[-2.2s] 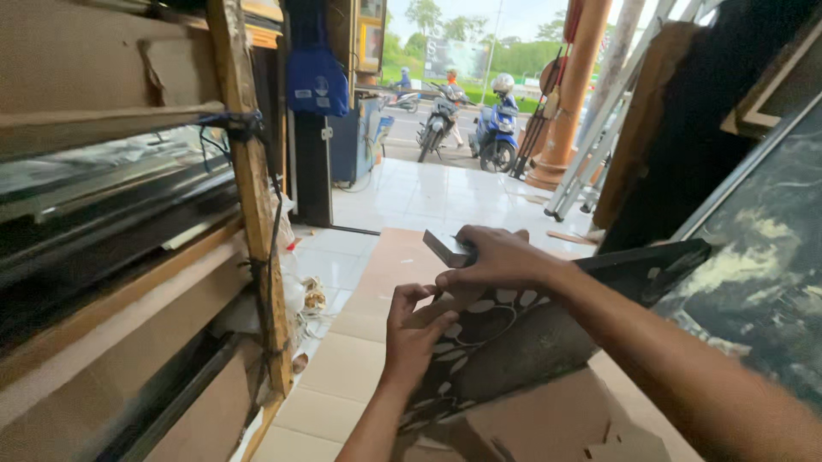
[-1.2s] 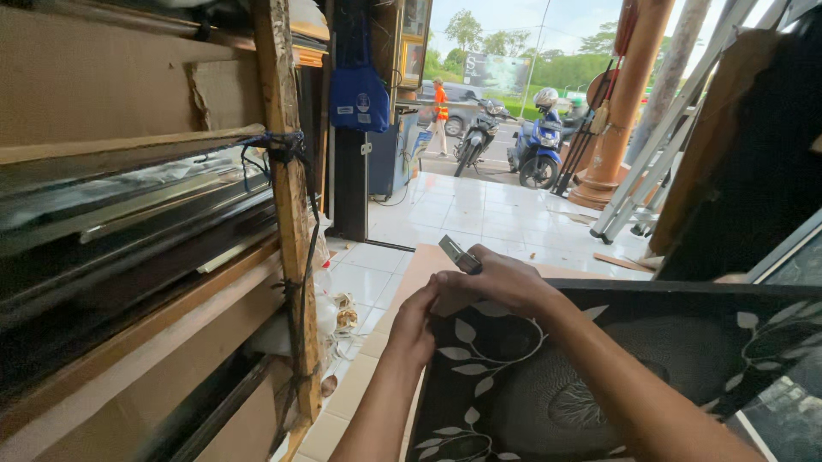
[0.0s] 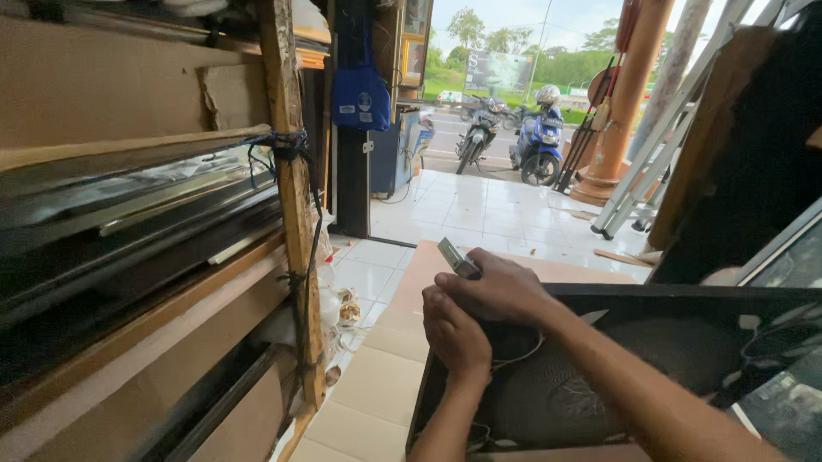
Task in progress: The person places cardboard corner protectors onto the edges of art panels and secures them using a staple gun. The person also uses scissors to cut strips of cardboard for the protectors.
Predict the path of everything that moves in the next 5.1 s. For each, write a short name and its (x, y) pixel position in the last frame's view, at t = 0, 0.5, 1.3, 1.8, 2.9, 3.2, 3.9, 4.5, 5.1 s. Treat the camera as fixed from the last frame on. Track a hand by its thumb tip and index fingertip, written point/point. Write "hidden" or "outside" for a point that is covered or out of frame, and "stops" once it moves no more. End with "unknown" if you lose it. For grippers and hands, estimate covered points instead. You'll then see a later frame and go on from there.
black leaf-pattern art panel: (584, 385) outside outside outside outside (602, 425) (590, 305) (561, 279) (530, 319)
metal staple gun: (459, 259) (466, 372) outside outside (425, 421) (442, 297) (717, 52) outside (727, 426)
cardboard corner protector: (432, 357) (417, 440) outside outside outside (404, 312) (634, 35) hidden hidden
left hand: (434, 301)/(453, 293) (357, 430)/(395, 436) outside outside outside (348, 296)/(366, 302) unknown
right hand: (440, 282)/(471, 287) (460, 354)/(466, 381) (379, 452)/outside outside outside/(440, 449) (471, 330)/(457, 305) (672, 89)/(687, 68) (803, 212)/outside (718, 397)/(717, 424)

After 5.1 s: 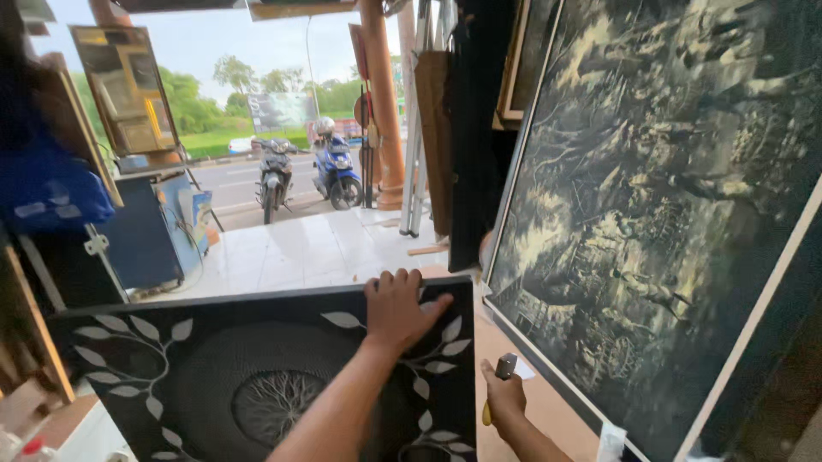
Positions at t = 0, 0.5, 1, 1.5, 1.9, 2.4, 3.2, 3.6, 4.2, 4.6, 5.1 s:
black leaf-pattern art panel: (283, 398) (288, 383) (271, 399) (253, 415) (286, 389) (311, 396) (312, 383) (312, 387) (331, 377) (319, 375) outside
metal staple gun: (502, 375) outside outside outside outside hidden hidden hidden outside outside (567, 429)
cardboard corner protector: hidden hidden hidden hidden (412, 369) (488, 292) (471, 274) (466, 274) (468, 273) (469, 275) (509, 406)
left hand: (458, 300)/(420, 281) (452, 284)/(419, 267) unknown
right hand: (481, 361)/(493, 381) outside outside outside (437, 383)/(445, 375) (508, 310)/(512, 309) (487, 296)/(494, 277) (484, 279)/(495, 268) outside outside (560, 378)/(555, 429)

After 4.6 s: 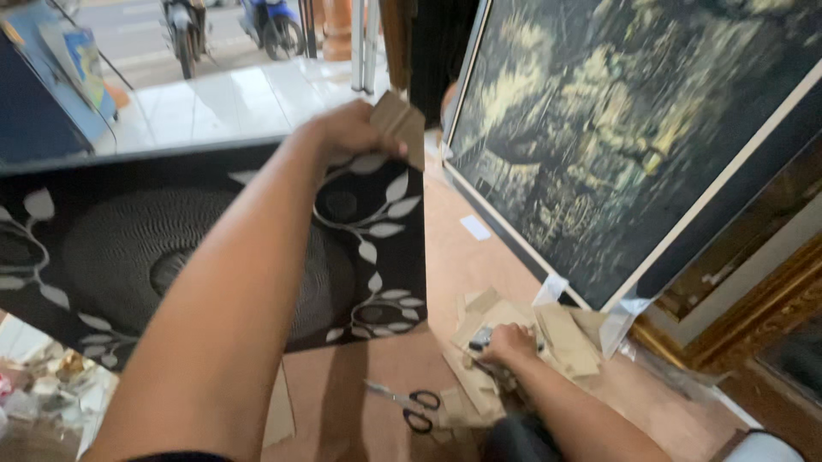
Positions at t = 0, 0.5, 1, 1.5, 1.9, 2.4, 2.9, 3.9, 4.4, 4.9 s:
black leaf-pattern art panel: (205, 257) (151, 377) outside outside outside outside (163, 348) (193, 269) (195, 261) (209, 259)
metal staple gun: (495, 339) (502, 295) (490, 403) (489, 409) (492, 404) (490, 400) (422, 266) (451, 198) stops
cardboard corner protector: (399, 126) (434, 282) outside outside outside outside (374, 313) (397, 177) (396, 170) (409, 155)
left hand: (426, 167)/(407, 150) (427, 314)/(429, 270) outside outside outside outside (382, 353)/(389, 293) (405, 161)/(373, 157) (421, 158)/(407, 151) (422, 172)/(412, 124)
right hand: (486, 367)/(495, 348) (499, 247)/(488, 299) (465, 371)/(492, 411) (444, 397)/(479, 417) (480, 428)/(478, 424) (442, 402)/(466, 416) (417, 325)/(399, 291) (426, 160)/(408, 194) (395, 149)/(416, 178) (404, 132)/(421, 163)

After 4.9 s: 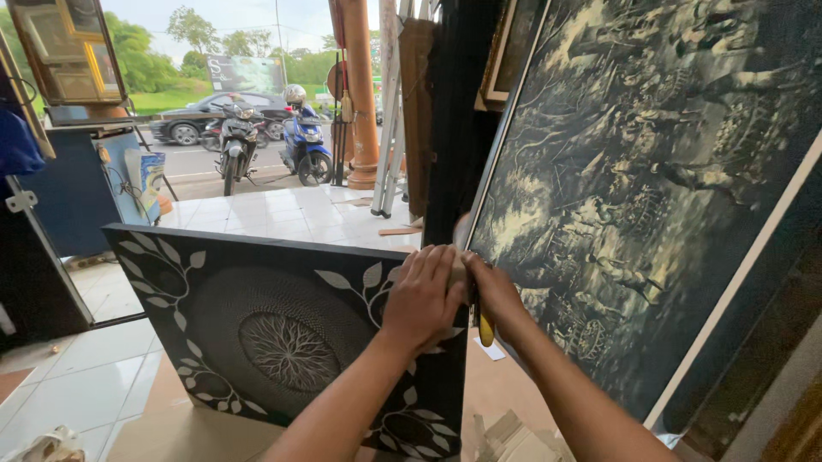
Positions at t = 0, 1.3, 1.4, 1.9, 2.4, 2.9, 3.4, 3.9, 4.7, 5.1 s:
black leaf-pattern art panel: (289, 346) outside outside outside outside outside outside outside stops
metal staple gun: (482, 314) outside outside outside outside outside outside outside outside outside
cardboard corner protector: (457, 272) outside outside outside outside outside hidden hidden hidden hidden
left hand: (467, 285)/(460, 249) outside outside outside outside outside outside outside outside outside
right hand: (453, 255)/(459, 279) outside outside outside outside outside outside outside outside outside

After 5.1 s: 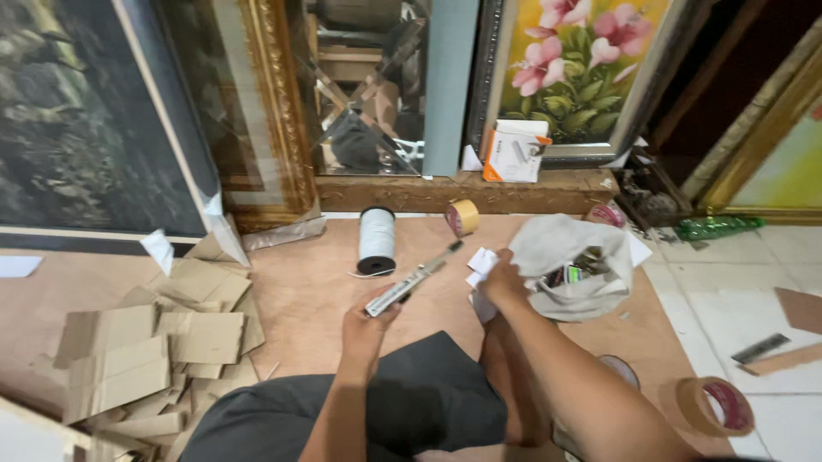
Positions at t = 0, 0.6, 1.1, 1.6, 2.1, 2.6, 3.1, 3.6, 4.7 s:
metal staple gun: (405, 286) (395, 269) (423, 283) (514, 264) (413, 252) outside outside outside outside
grey cloth tool bag: (572, 266) (483, 246) (475, 251) (486, 255) (486, 255) hidden hidden hidden hidden
small strip of staples: (625, 314) (625, 314) (625, 314) (575, 261) (517, 200) hidden hidden hidden hidden
left hand: (412, 310)/(400, 285) (394, 295)/(386, 268) (421, 308)/(415, 281) (510, 287)/(507, 256) (418, 280)/(409, 256) outside outside outside outside
right hand: (474, 287)/(497, 262) (420, 239)/(426, 243) (469, 303)/(473, 299) (604, 269)/(612, 261) (510, 205)/(521, 193) outside outside outside outside/(16, 438)

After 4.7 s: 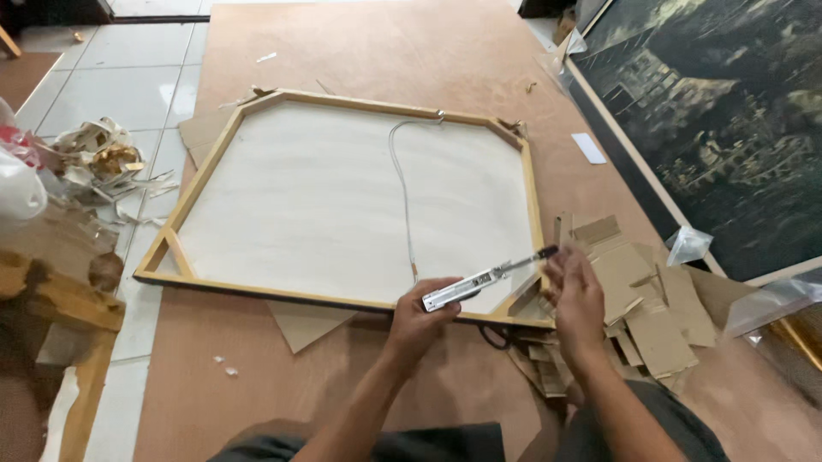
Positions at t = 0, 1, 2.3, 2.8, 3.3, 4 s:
black leaf-pattern art panel: (360, 205) (360, 205) (305, 132) (365, 71) (367, 53) (372, 39)
metal staple gun: (469, 286) (467, 307) (658, 300) stops
cardboard corner protector: hidden hidden (546, 223) outside outside outside
left hand: (465, 317)/(462, 293) (468, 331)/(470, 306) (469, 173)/(454, 183) outside (752, 91)/outside outside
right hand: (571, 265)/(578, 250) (507, 290)/(505, 289) (561, 246)/(570, 190) (641, 18)/(659, 48) (668, 20)/(672, 17) outside

